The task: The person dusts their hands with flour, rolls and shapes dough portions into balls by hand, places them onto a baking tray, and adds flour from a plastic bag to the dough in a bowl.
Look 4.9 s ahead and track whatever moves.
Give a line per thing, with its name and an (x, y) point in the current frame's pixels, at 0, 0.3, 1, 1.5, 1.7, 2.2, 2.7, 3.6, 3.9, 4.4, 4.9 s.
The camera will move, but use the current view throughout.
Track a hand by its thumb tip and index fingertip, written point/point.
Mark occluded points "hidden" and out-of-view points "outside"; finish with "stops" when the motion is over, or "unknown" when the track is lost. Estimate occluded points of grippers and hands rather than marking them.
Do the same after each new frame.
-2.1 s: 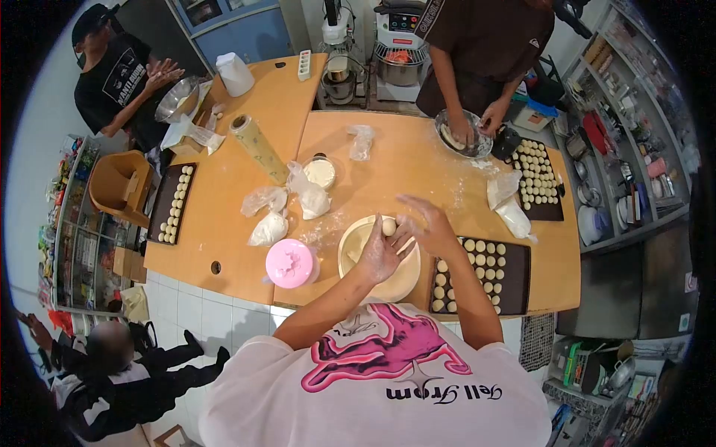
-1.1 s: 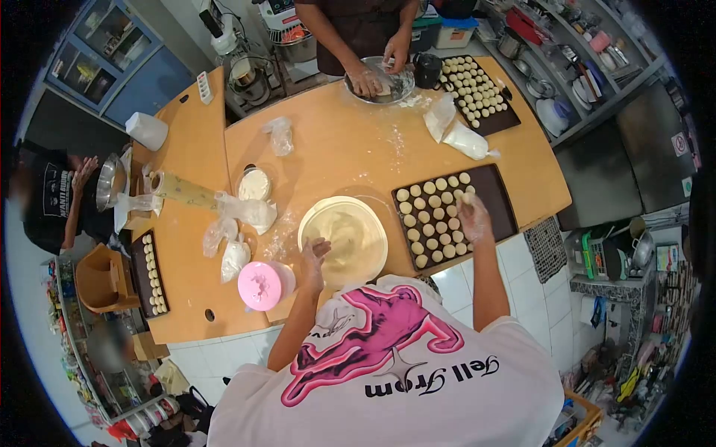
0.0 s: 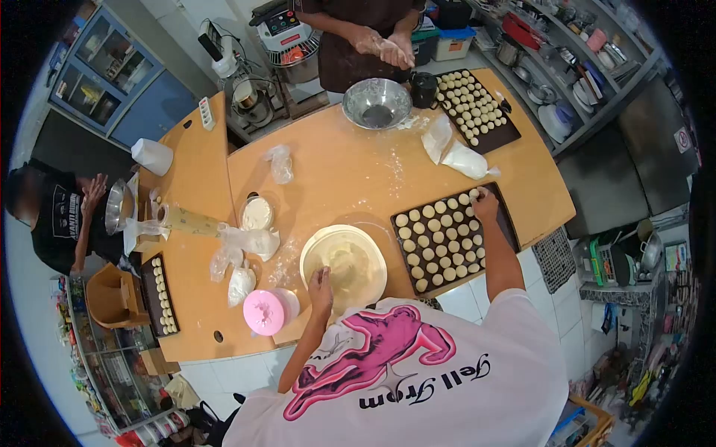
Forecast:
left hand: (326, 270)/(329, 269) (326, 270)/(329, 270) (326, 271)/(328, 270) (325, 271)/(328, 271) (325, 271)/(328, 270) (324, 273)/(317, 274) (341, 284)/(328, 268) (365, 279)/(360, 265) (363, 275)/(360, 265) (357, 275)/(358, 265) (360, 278)/(362, 273)
right hand: (474, 199)/(479, 190) (477, 195)/(483, 189) (478, 194)/(482, 190) (478, 195)/(481, 190) (477, 196)/(481, 191) (478, 204)/(482, 201) (353, 277)/(346, 262) (349, 246)/(344, 255) (353, 234)/(355, 251) (351, 238)/(337, 257) (349, 240)/(341, 256)

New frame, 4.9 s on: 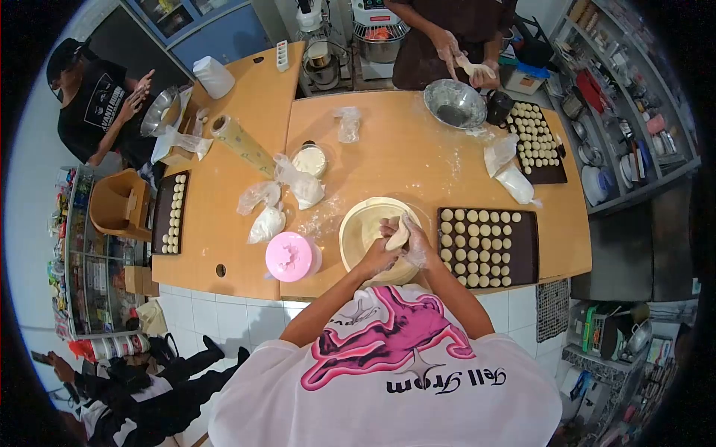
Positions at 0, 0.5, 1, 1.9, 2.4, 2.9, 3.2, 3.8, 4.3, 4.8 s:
pale dough portion: (398, 236) (400, 252) (398, 235) (398, 236) (399, 249) (397, 234) (380, 221) (388, 244) (383, 234) (380, 227)
left hand: (402, 252)/(404, 249) (404, 263)/(403, 252) (397, 252)/(393, 255) (396, 252)/(393, 256) (404, 259)/(403, 261) (405, 242)/(404, 241) (388, 222)/(394, 230) (372, 199)/(375, 217) (345, 190)/(357, 204) (358, 192)/(363, 184)
right hand: (406, 212)/(393, 224) (424, 208)/(418, 231) (413, 211)/(387, 218) (396, 218)/(387, 226) (419, 205)/(416, 224) (407, 210)/(388, 209) (384, 249)/(380, 227) (381, 255)/(386, 250) (391, 230)/(383, 246) (397, 224)/(384, 241)

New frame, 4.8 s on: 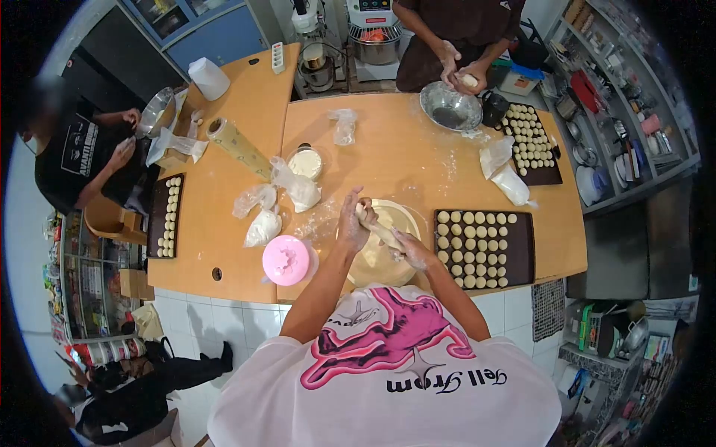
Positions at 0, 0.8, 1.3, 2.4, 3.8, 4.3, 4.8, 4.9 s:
pale dough portion: (378, 230) (378, 238) (376, 238) (384, 225) (364, 223) (362, 221) stops
left hand: (356, 195)/(361, 187) (361, 217)/(366, 239) (361, 216)/(372, 238) (378, 223)/(376, 206) (384, 217)/(377, 228) (382, 210)/(383, 221) (368, 215)/(370, 221) (373, 216)/(373, 219)
right hand: (394, 227)/(382, 243) (389, 234)/(380, 241) (381, 242)/(377, 246) (382, 233)/(387, 222) (376, 250)/(375, 245) (377, 249)/(376, 249) (380, 250)/(378, 226) (385, 244)/(381, 219)

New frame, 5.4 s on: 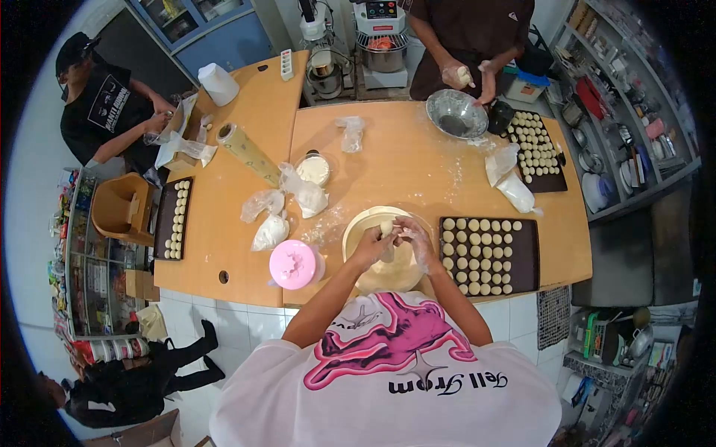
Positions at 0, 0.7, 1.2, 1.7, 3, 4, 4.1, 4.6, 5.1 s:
pale dough portion: (386, 228) (372, 235) (384, 240) (389, 245) (417, 239) (395, 226) hidden hidden hidden
left hand: (396, 230)/(400, 234) (384, 235)/(382, 241) (391, 243)/(390, 243) (391, 256)/(387, 236) (377, 243)/(381, 235) (393, 224)/(409, 221) (376, 217)/(398, 214) (353, 210)/(388, 202) (370, 214)/(408, 212)
right hand: (406, 231)/(398, 220) (402, 234)/(396, 221) (381, 249)/(380, 233) (395, 250)/(394, 237) (417, 234)/(411, 237) (396, 219)/(393, 203) (383, 233)/(378, 214) (377, 260)/(368, 233) (376, 245)/(367, 222)

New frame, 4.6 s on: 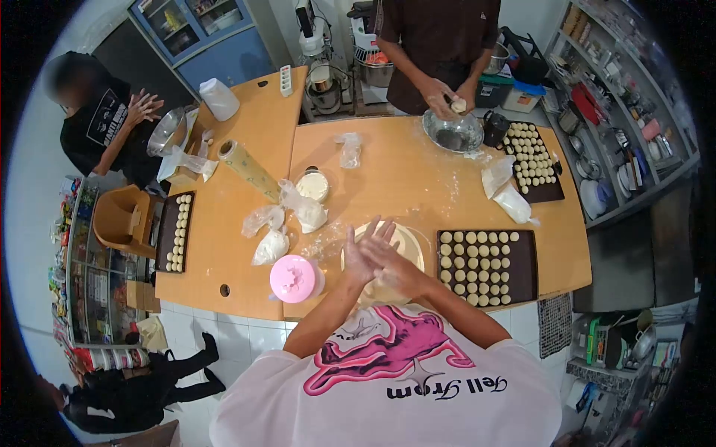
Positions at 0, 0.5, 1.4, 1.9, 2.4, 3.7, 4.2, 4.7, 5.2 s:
pale dough portion: hidden hidden (400, 239) (395, 236) (397, 236) (384, 260) hidden hidden hidden
left hand: (351, 225)/(385, 218) (367, 229)/(405, 227) (396, 245)/(402, 235) (381, 233)/(391, 238) (379, 233)/(393, 236) (377, 236)/(397, 237) (359, 240)/(382, 229) (369, 244)/(405, 241) (360, 238)/(396, 230)
right hand: (374, 274)/(365, 248) (373, 259)/(364, 237) (400, 222)/(399, 203) (391, 244)/(389, 225) (396, 243)/(396, 225) (393, 240)/(386, 232) (366, 257)/(360, 242) (383, 244)/(379, 219) (364, 287)/(346, 267)

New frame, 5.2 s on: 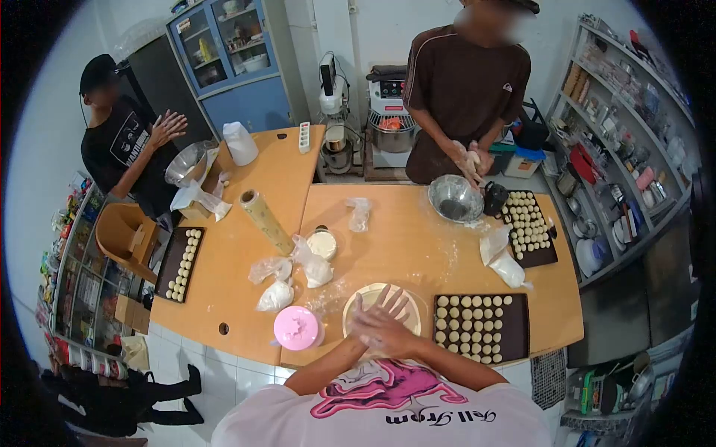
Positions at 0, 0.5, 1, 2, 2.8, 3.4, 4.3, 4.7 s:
pale dough portion: hidden hidden hidden (385, 310) (419, 320) (513, 313) (509, 311) (509, 309)
left hand: (365, 297)/(398, 292) (377, 304)/(413, 313) (356, 299)/(394, 298) (378, 297)/(408, 302) (378, 288)/(412, 299) (343, 295)/(369, 296) (328, 306)/(353, 304) (371, 327)/(364, 317)
right hand: (366, 340)/(351, 321) (379, 319)/(376, 298) (374, 331)/(370, 314) (382, 317)/(379, 298) (414, 319)/(417, 309) (512, 311)/(516, 309) stops

